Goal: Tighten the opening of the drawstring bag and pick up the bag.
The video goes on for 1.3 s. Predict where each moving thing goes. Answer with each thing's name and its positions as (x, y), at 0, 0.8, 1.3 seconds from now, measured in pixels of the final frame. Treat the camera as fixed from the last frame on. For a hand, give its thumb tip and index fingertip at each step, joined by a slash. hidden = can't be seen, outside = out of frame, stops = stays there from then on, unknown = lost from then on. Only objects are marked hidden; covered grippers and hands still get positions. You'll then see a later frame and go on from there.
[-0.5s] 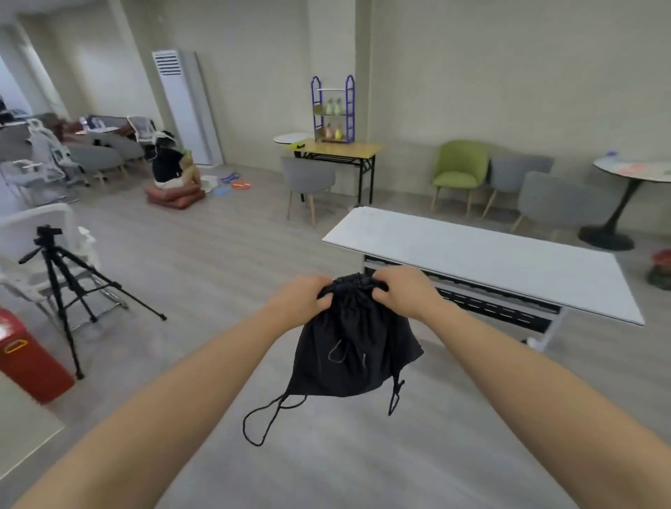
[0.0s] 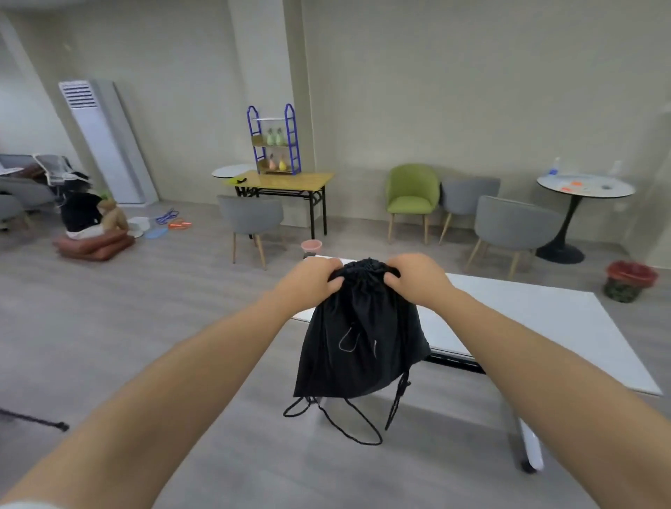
black drawstring bag: (362, 331) (375, 252) (381, 268)
left hand: (339, 278)/(332, 282) (367, 231)/(363, 231) (372, 250)/(373, 242)
right hand: (389, 273)/(400, 281) (391, 231)/(396, 233) (391, 243)/(394, 245)

